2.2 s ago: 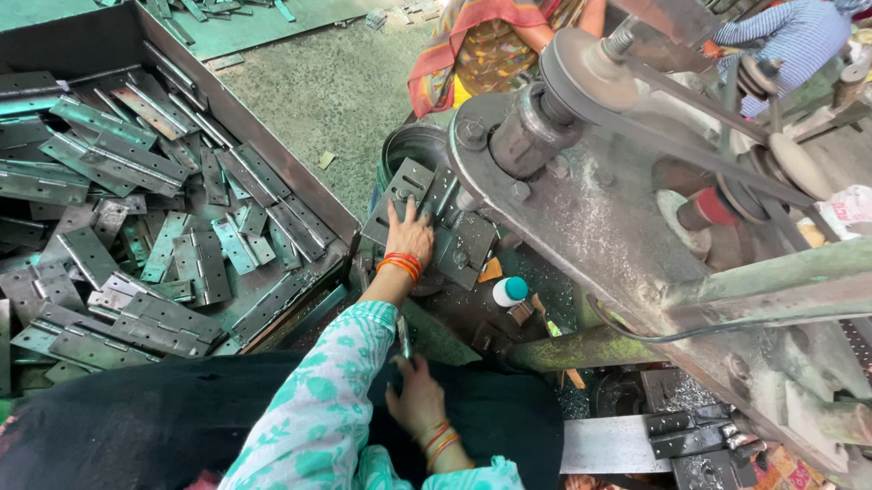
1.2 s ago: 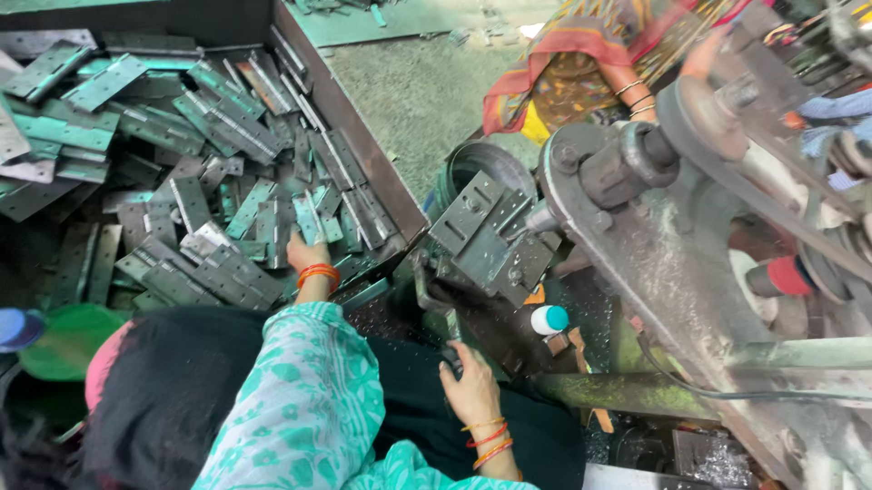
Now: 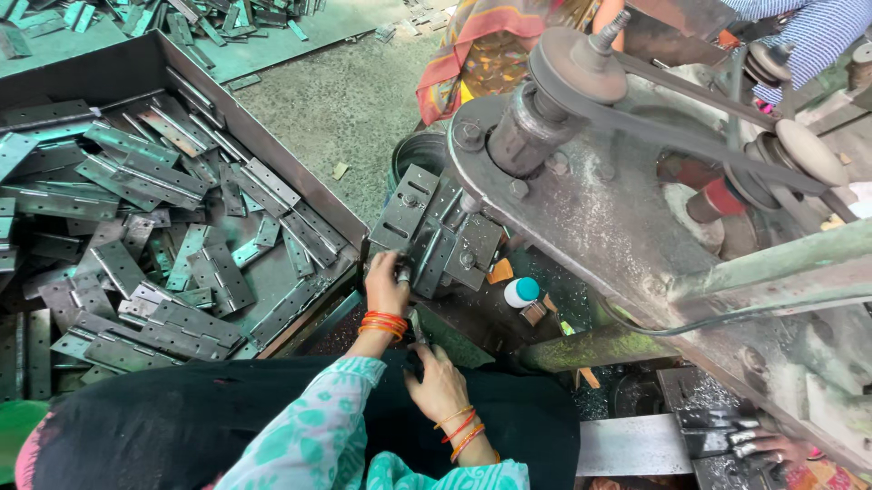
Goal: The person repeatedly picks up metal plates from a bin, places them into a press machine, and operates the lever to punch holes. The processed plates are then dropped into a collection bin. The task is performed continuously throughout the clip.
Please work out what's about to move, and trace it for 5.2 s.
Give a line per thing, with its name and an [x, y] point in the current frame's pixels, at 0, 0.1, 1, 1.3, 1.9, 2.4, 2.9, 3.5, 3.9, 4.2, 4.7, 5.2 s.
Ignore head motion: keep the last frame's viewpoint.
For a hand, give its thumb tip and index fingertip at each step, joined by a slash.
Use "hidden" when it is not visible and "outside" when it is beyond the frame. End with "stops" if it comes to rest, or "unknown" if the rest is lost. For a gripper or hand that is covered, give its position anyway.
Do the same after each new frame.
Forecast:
press lever with black grip: [416, 333] [417, 332] [419, 318] [419, 317] [418, 316] [432, 346] [432, 346] [432, 346] [432, 346] [420, 317] [413, 347] [415, 341]
steel hinge plate: [428, 259] [432, 255] [435, 247] [438, 244] [437, 236] [426, 273] [424, 279] [428, 281] [427, 260] [434, 242] [438, 237] [442, 225]
left hand: [402, 270]/[400, 251] [410, 275]/[416, 251] [421, 266]/[423, 254] [421, 265]/[422, 258] [420, 258]/[422, 253] [410, 288]/[415, 267] [409, 302]/[409, 289] [410, 295]/[404, 283] [413, 303]/[415, 281] [413, 272]/[418, 254] [416, 267]/[417, 261] [430, 255]/[429, 251]
right hand: [406, 372]/[413, 345] [408, 370]/[415, 342] [409, 352]/[421, 326] [410, 352]/[422, 326] [410, 349]/[422, 321] [428, 314]/[429, 311] [433, 312]/[426, 310] [443, 312]/[437, 314] [436, 299]/[429, 299] [423, 338]/[430, 317] [396, 396]/[402, 364] [403, 386]/[412, 355]

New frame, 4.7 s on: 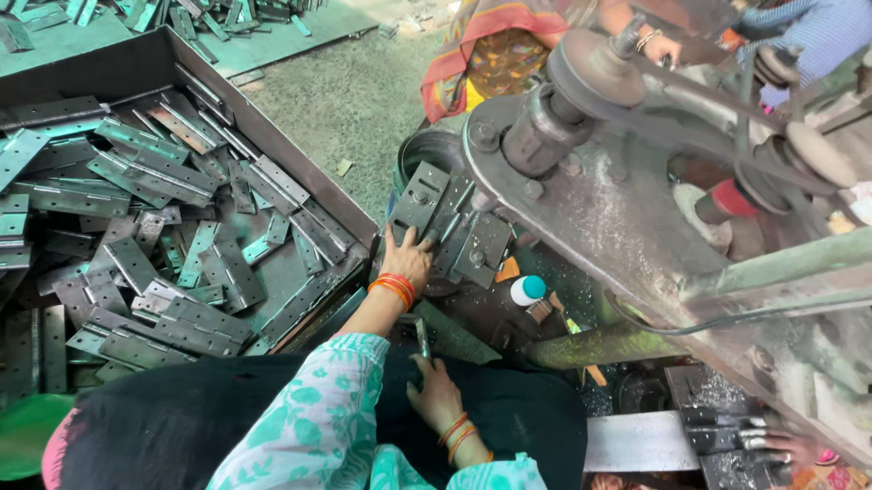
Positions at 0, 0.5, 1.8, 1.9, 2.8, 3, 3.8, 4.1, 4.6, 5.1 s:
press lever with black grip: [422, 343] [425, 337] [426, 325] [423, 337] [433, 314] [435, 321] [444, 323] [450, 324] stops
steel hinge plate: [447, 234] [450, 222] [456, 204] [458, 201] [446, 213] [443, 223] [436, 255] [433, 289] [461, 250] [449, 238]
left hand: [425, 264]/[426, 258] [439, 252]/[437, 248] [446, 233]/[442, 225] [447, 234]/[443, 228] [421, 240]/[428, 227] [429, 233]/[432, 220] [404, 290]/[416, 265] [400, 286]/[405, 266] [416, 244]/[420, 235] [427, 285]/[432, 255]
right hand: [406, 392]/[412, 361] [413, 382]/[421, 352] [422, 364]/[429, 335] [412, 379]/[418, 352] [416, 358]/[423, 332] [415, 363]/[422, 335] [417, 357]/[426, 338] [436, 330]/[443, 317] [494, 277]/[501, 269] [441, 285]/[439, 265]

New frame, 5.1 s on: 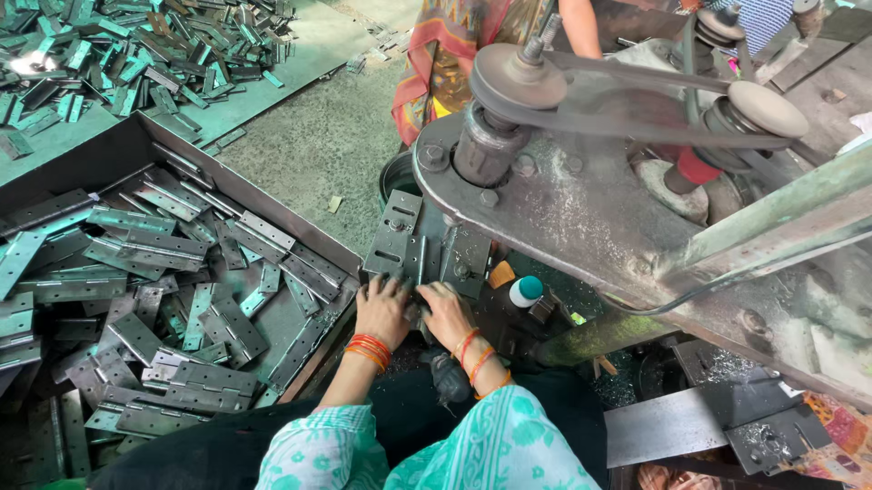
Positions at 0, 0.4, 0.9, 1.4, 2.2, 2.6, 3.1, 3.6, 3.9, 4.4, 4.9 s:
press lever with black grip: [436, 354] [422, 342] [418, 346] [413, 363] [416, 361] [412, 350] [417, 358] [409, 346] stops
steel hinge plate: [422, 261] [427, 261] [423, 257] [424, 247] [427, 230] [426, 230] [427, 225] [234, 288] hidden hidden hidden
steel hinge plate: [233, 327] [233, 327] [233, 327] [233, 327] [233, 327] [233, 327] [233, 327] [233, 327] [213, 315] [243, 315] [269, 284]
left hand: [409, 311]/[409, 280] [405, 295]/[411, 277] [406, 287]/[410, 269] [409, 281]/[409, 265] [417, 272]/[418, 252] [418, 262]/[418, 246] [419, 261]/[419, 248] [270, 319]/[239, 304] [254, 325]/[221, 314] [269, 325]/[231, 317] [283, 289]/[264, 281]
right hand: [422, 308]/[416, 289] [420, 380]/[424, 349] [417, 395]/[421, 364] [408, 414]/[413, 384] [412, 405]/[415, 377] [413, 392]/[418, 363] [418, 397]/[423, 366] [412, 369]/[417, 349] stops

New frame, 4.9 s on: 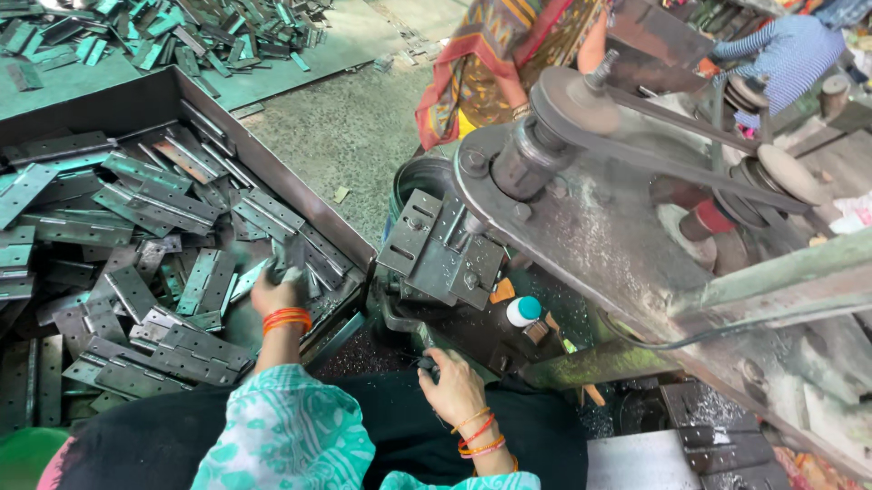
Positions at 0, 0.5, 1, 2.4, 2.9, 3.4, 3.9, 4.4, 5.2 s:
press lever with black grip: [425, 344] [427, 349] [424, 343] [418, 359] [424, 345] [421, 365] [419, 355] [431, 366] [431, 366]
steel hinge plate: [287, 261] [441, 268] [448, 247] [438, 233] [447, 230] [450, 224] [434, 279] [425, 301] [427, 276]
left hand: [295, 269]/[277, 258] [429, 332]/[432, 286] [434, 298]/[440, 271] [437, 268]/[436, 259] [439, 265]/[437, 256] [440, 255]/[439, 244] [410, 319]/[411, 300] [400, 310]/[402, 291] [419, 314]/[417, 286]
right hand: [421, 371]/[426, 353] [422, 370]/[431, 351] [417, 389]/[427, 362] [412, 402]/[417, 375] [423, 384]/[429, 353] [410, 409]/[416, 379] [409, 394]/[417, 367] [442, 350]/[450, 330] [429, 328]/[432, 306]

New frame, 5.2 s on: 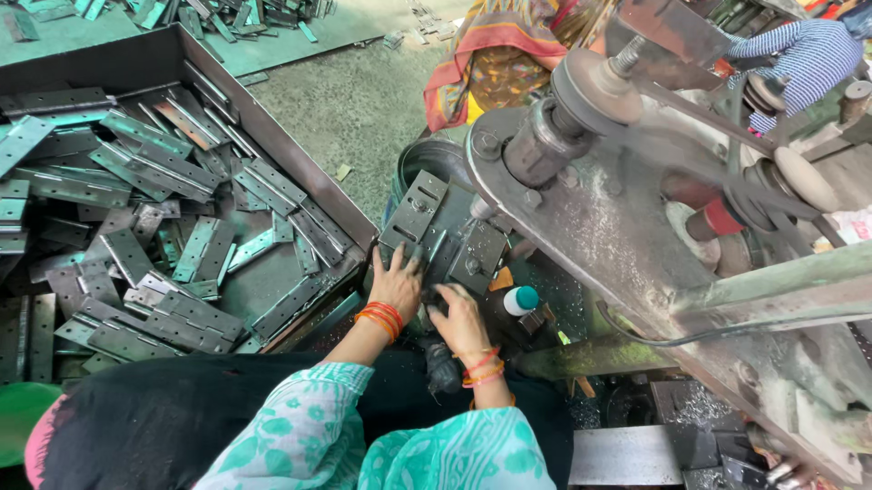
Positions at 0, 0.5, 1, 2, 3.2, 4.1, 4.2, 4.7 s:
press lever with black grip: [431, 340] [420, 343] [419, 338] [425, 321] [416, 342] [423, 337] [418, 348] [429, 320]
steel hinge plate: [435, 256] [444, 244] [444, 239] [453, 221] [458, 207] [460, 200] [461, 201] [359, 216]
left hand: [420, 294]/[419, 266] [429, 268]/[427, 261] [429, 269]/[426, 259] [435, 252]/[434, 245] [442, 241]/[439, 234] [447, 240]/[443, 229] [449, 238]/[444, 227] [362, 233]/[360, 208]
right hand: [430, 309]/[435, 287] [408, 376]/[413, 350] [408, 380]/[416, 352] [419, 356]/[429, 332] [408, 374]/[417, 347] [411, 378]/[418, 351] [401, 385]/[408, 355] [425, 351]/[432, 328]

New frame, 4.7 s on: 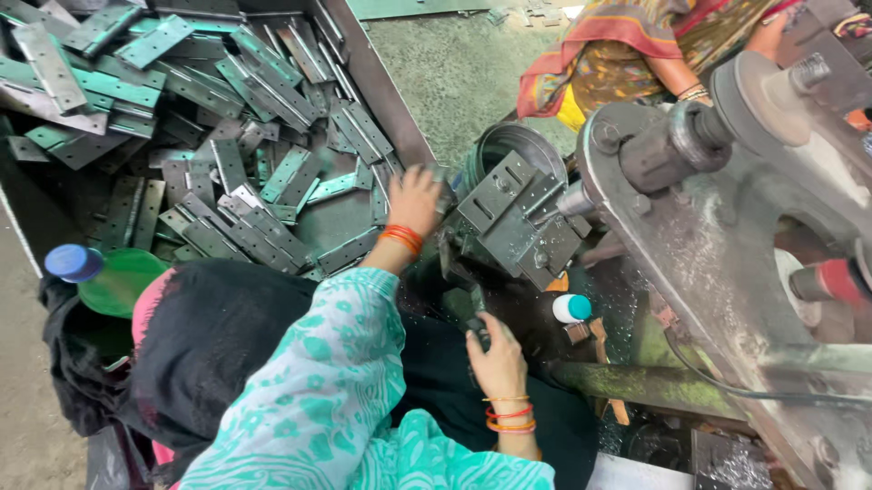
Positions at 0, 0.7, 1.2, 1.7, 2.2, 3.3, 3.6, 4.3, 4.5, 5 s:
press lever with black grip: [478, 308] [474, 305] [477, 307] [480, 313] [485, 313] [471, 299] [464, 298] [461, 326] [461, 326] [460, 313]
steel hinge plate: [289, 181] [300, 168] [312, 202] [331, 195] [350, 190] [536, 227] [534, 230] [546, 225] [549, 220] [536, 216]
left hand: [432, 205]/[437, 180] [303, 197]/[289, 178] [342, 225]/[331, 195] [338, 224]/[320, 182] [328, 199]/[331, 178] [462, 278]/[495, 253] [458, 274]/[484, 242] [471, 254]/[489, 242] [476, 260]/[491, 237] [486, 239]/[486, 231]
right hand: [469, 336]/[481, 316] [468, 331]/[476, 314] [468, 332]/[476, 314] [467, 340]/[477, 323] [470, 337]/[479, 320] [445, 341]/[460, 320] [436, 337]/[452, 315] [436, 360]/[450, 336] [436, 360]/[450, 335] [439, 352]/[453, 328]

